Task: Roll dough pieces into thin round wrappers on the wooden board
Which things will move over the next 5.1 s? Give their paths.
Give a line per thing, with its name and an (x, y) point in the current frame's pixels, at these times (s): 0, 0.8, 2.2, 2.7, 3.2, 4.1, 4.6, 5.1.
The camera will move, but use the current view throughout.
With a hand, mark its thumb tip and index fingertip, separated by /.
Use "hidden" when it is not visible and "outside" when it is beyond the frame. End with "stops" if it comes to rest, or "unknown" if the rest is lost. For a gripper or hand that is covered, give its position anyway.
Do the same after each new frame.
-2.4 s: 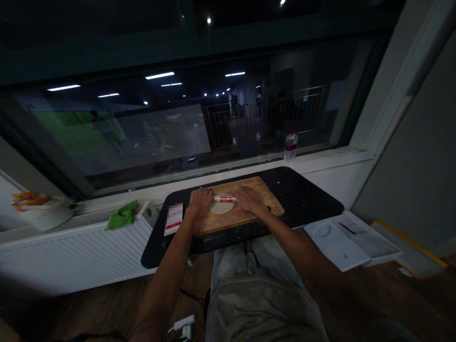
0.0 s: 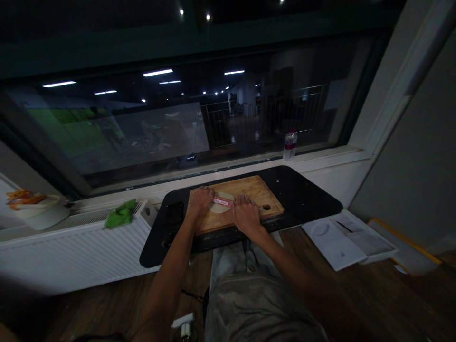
right hand: (232, 202)/(237, 199) (232, 200)/(237, 197) (236, 192)/(239, 194) (236, 194)/(239, 196) (236, 195)/(239, 198) (235, 195)/(239, 195) (237, 189)/(240, 190) (239, 191)/(241, 193)

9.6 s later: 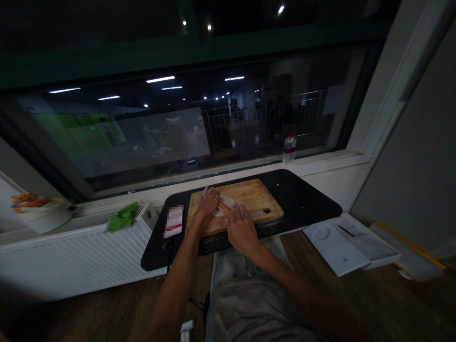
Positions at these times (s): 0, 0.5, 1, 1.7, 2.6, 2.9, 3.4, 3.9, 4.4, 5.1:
right hand: (227, 219)/(231, 206) (214, 227)/(218, 210) (235, 195)/(229, 191) (229, 193)/(227, 195) (237, 198)/(237, 199) (244, 195)/(243, 197) (235, 199)/(234, 196) (233, 190)/(235, 191) (231, 188)/(230, 187) (230, 193)/(229, 187)

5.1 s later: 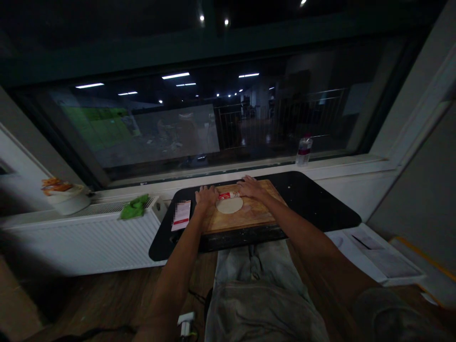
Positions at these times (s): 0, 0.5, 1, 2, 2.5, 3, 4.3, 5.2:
wooden rolling pin with red and white label: (226, 196) (228, 201) (229, 205) (228, 201) (230, 190) (231, 184) stops
left hand: (215, 189)/(214, 190) (215, 199)/(215, 200) (216, 203)/(217, 205) unknown
right hand: (237, 191)/(237, 186) (241, 192)/(242, 193) (243, 200)/(244, 201) (240, 202)/(239, 197) (243, 196)/(241, 190) (246, 192)/(243, 189) stops

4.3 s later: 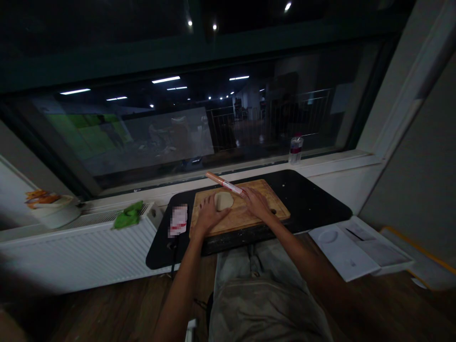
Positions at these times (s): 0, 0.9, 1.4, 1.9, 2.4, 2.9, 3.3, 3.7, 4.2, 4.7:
wooden rolling pin with red and white label: (228, 185) (228, 185) (227, 186) (228, 185) (227, 187) (229, 189) (229, 188) (228, 194) (228, 196) (227, 200)
flat round dough wrapper: (223, 201) (231, 206) (229, 202) (231, 202) (229, 202) (230, 203) (232, 208) stops
left hand: (227, 208)/(216, 193) (232, 215)/(226, 197) (223, 211)/(223, 195) (234, 210)/(225, 196) (231, 211)/(233, 201) (231, 209)/(234, 204) (231, 208)/(233, 211) (215, 196)/(219, 199) (215, 197)/(214, 190) (216, 198)/(215, 196)
right hand: (242, 193)/(238, 188) (241, 193)/(239, 189) (242, 193)/(238, 188) (241, 193)/(238, 189) (242, 194)/(239, 189) (242, 195)/(240, 190) (243, 195)/(240, 190) (242, 198)/(238, 193) (243, 196)/(240, 198) (244, 196)/(240, 197)

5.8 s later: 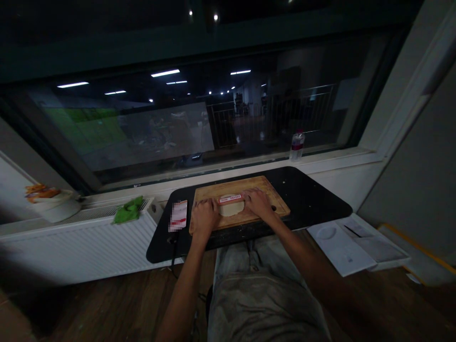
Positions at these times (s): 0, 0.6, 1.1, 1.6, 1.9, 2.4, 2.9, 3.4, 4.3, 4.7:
wooden rolling pin with red and white label: (228, 199) (228, 208) (229, 212) (230, 212) (228, 210) (227, 205) (227, 205) (228, 207) (231, 210) (232, 211)
left hand: (214, 200)/(213, 206) (216, 210)/(217, 210) (218, 216)/(217, 213) (218, 214)/(218, 212) (216, 207)/(213, 203) (216, 204)/(213, 202) (217, 204)/(214, 207) stops
right hand: (244, 194)/(241, 194) (248, 200)/(242, 199) (248, 203)/(242, 203) (247, 202)/(242, 200) (244, 197)/(241, 198) (237, 189)/(238, 192) unknown

